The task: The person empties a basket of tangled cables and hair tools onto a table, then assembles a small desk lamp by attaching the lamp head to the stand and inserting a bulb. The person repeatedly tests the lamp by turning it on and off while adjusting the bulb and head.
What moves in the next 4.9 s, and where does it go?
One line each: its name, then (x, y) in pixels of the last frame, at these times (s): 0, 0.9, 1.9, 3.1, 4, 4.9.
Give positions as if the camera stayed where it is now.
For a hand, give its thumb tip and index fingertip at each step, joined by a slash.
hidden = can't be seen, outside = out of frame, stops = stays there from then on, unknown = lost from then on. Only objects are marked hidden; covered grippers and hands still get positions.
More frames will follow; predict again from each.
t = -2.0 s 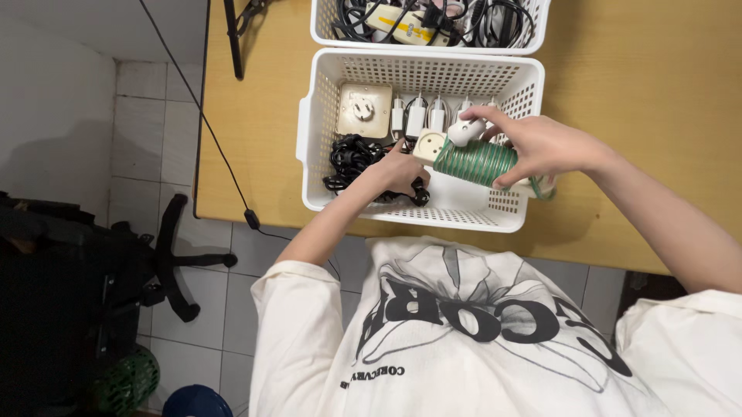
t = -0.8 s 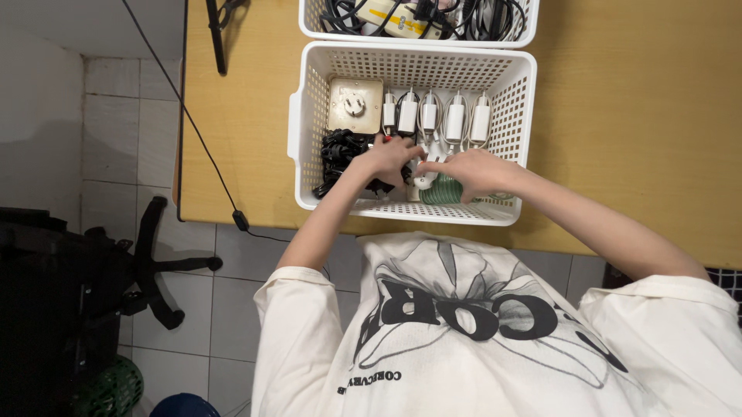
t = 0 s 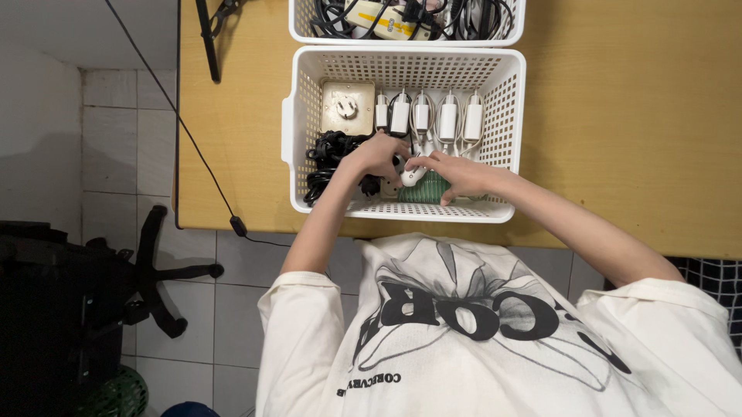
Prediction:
power strip wrapped in green cord: (427, 188) (414, 182) (385, 160) stops
white perforated basket with red sticker: (407, 19) (407, 19) outside outside outside (627, 31)
bundle of black cables: (339, 162) (317, 143) stops
left hand: (395, 187)/(407, 161) (396, 171)/(407, 138) (316, 47)/(294, 18) (431, 56)/(410, 23) (441, 64)/(431, 20) (344, 136)/(315, 96)
right hand: (446, 205)/(408, 166) (431, 176)/(419, 146) (532, 16)/(544, 2) (654, 22)/(671, 14) (667, 47)/(674, 45) (467, 135)/(484, 97)

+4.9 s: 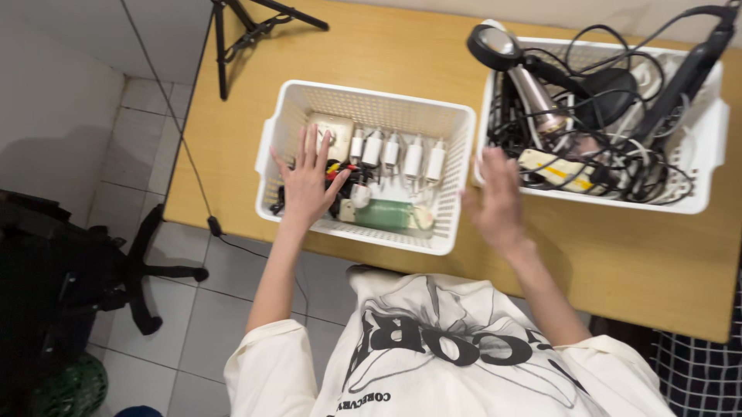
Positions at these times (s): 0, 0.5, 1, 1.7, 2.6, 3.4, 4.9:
white perforated basket: (365, 167) (365, 173) (389, 113) (394, 57) (395, 40) (353, 28) (353, 28)
white perforated basket with red sticker: (601, 122) (601, 122) (601, 122) (601, 122) (601, 122) (573, 112) (623, 65)
left hand: (347, 171)/(326, 132) (349, 214)/(342, 175) (361, 152)/(350, 113) (362, 93)/(350, 55) (342, 67)/(336, 43) (457, 112)/(449, 109) (509, 89)/(475, 55)
right hand: (460, 188)/(479, 157) (422, 232)/(433, 200) (444, 162)/(452, 143) (461, 97)/(465, 99) (448, 99)/(450, 86) (672, 117)/(687, 118) (722, 92)/(736, 92)

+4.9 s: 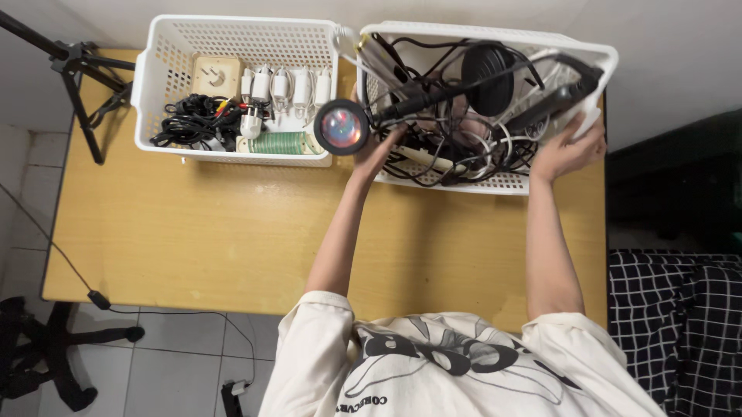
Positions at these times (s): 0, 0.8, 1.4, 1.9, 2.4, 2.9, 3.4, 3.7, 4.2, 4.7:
white perforated basket with red sticker: (481, 107) (479, 110) (476, 127) stops
black desk lamp: (417, 102) (414, 158) (401, 197) (395, 214) (392, 218) (393, 307) stops
pink hair dryer: (466, 125) (466, 125) (466, 125) (466, 125) (466, 125) (459, 121) (470, 138) (464, 170) (462, 192) (462, 213)
pink and gold curling iron: (390, 171) (390, 171) (390, 171) (390, 171) (390, 171) (374, 192) (388, 203) (380, 227) (388, 230) (386, 246)
long black flat iron: (551, 107) (551, 107) (505, 219) (490, 228) (487, 222) (498, 261) stops
left hand: (404, 127)/(367, 99) (381, 151)/(381, 139) (373, 190)/(357, 169) (367, 208)/(361, 188) (359, 211)/(387, 213) (431, 176)/(424, 154) (406, 191)/(429, 169) (395, 227)/(416, 201) (381, 241)/(409, 220) (347, 116)/(348, 106)
right hand: (581, 112)/(594, 111) (573, 145)/(586, 143) (524, 163)/(494, 158) (493, 200)/(520, 182) (488, 219)/(507, 205) (471, 162)/(495, 140) (486, 193)/(500, 159) (485, 230)/(496, 196) (485, 250)/(495, 225) (639, 135)/(607, 132)

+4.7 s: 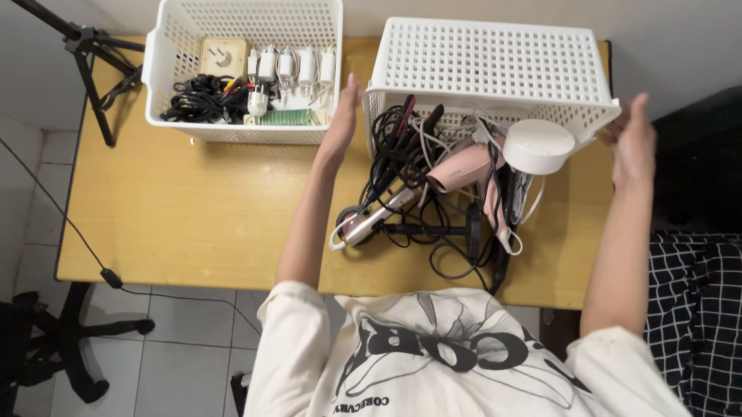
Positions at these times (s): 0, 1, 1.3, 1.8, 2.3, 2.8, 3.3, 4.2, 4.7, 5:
white perforated basket with red sticker: (489, 86) (494, 35) (508, 3) (481, 14) (311, 188) (269, 218) (277, 214) (251, 176) stops
pink hair dryer: (470, 168) (470, 168) (470, 168) (470, 168) (470, 168) (470, 168) (470, 168) (476, 126) (487, 100) (482, 89)
pink and gold curling iron: (397, 204) (397, 204) (397, 204) (397, 204) (397, 204) (397, 204) (397, 204) (410, 172) (414, 162) (416, 163)
black and magenta hair straightener: (397, 148) (397, 148) (397, 148) (397, 148) (397, 148) (397, 148) (397, 148) (399, 115) (393, 99) (388, 94)
left hand: (354, 82)/(354, 75) (372, 55)/(361, 20) (368, 13)/outside outside (187, 154)/(160, 105) (176, 193)/(159, 161) (191, 176)/(169, 147) (445, 148)/(421, 121) (452, 118)/(419, 83) (448, 116)/(410, 74)
right hand: (644, 96)/(612, 97) (626, 45)/(595, 21) (651, 25)/outside outside (443, 167)/(459, 124) (364, 196)/(377, 165) (377, 191)/(388, 162) (463, 149)/(487, 111) (468, 119)/(500, 89) (467, 112)/(503, 79)

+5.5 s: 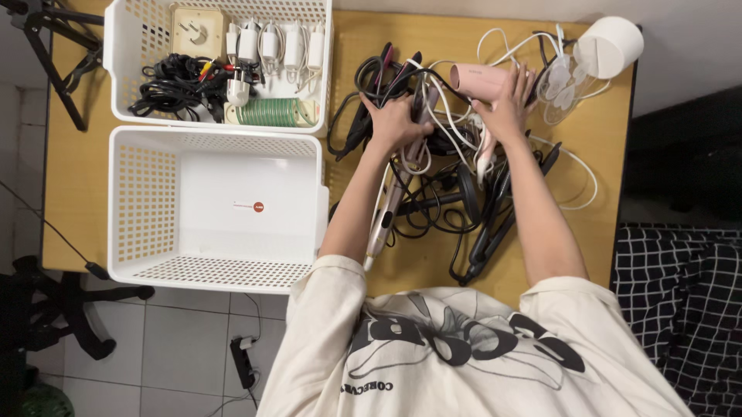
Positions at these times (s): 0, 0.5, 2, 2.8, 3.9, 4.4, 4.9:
black desk lamp: (414, 205) (411, 205) (418, 213) (418, 213) (418, 213) (418, 213) (420, 185)
pink hair dryer: (485, 83) (496, 76) (496, 76) (497, 61) (506, 37) (519, 61) (519, 61)
pink and gold curling iron: (400, 180) (396, 162) (426, 182) (426, 182) (421, 132) (408, 138) (414, 150)
black and magenta hair straightener: (377, 93) (376, 90) (389, 89) (390, 86) (380, 70) stops
left hand: (430, 133)/(411, 104) (417, 146)/(399, 99) (415, 153)/(413, 105) (437, 137)/(430, 77) (404, 118)/(384, 79) (419, 161)/(419, 129) (387, 174)/(388, 133)
right hand: (471, 104)/(518, 61) (459, 196)/(458, 174) (473, 143)/(492, 113) (453, 146)/(490, 91) (459, 91)/(455, 52) (462, 149)/(463, 140) (444, 202)/(442, 188)

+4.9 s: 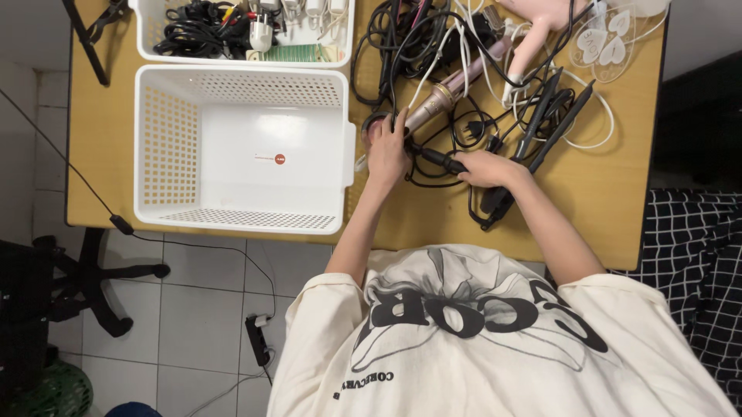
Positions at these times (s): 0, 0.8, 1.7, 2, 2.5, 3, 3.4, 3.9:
black desk lamp: (436, 158) (564, 121) (685, 110) (636, 104) (493, 100) (549, 86) (645, 83) (666, 69)
left hand: (401, 150)/(403, 108) (426, 153)/(422, 103) (508, 117)/(507, 114) (454, 103)/(459, 109) (444, 62)/(467, 65) (484, 156)/(469, 96) (483, 122)/(479, 121) (354, 61)/(360, 61)
right hand: (459, 178)/(456, 165) (571, 172)/(564, 162) (638, 153)/(639, 134) (591, 132)/(605, 125) (466, 144)/(475, 125) (508, 123)/(514, 129) (590, 88)/(610, 95) (611, 81)/(620, 89)

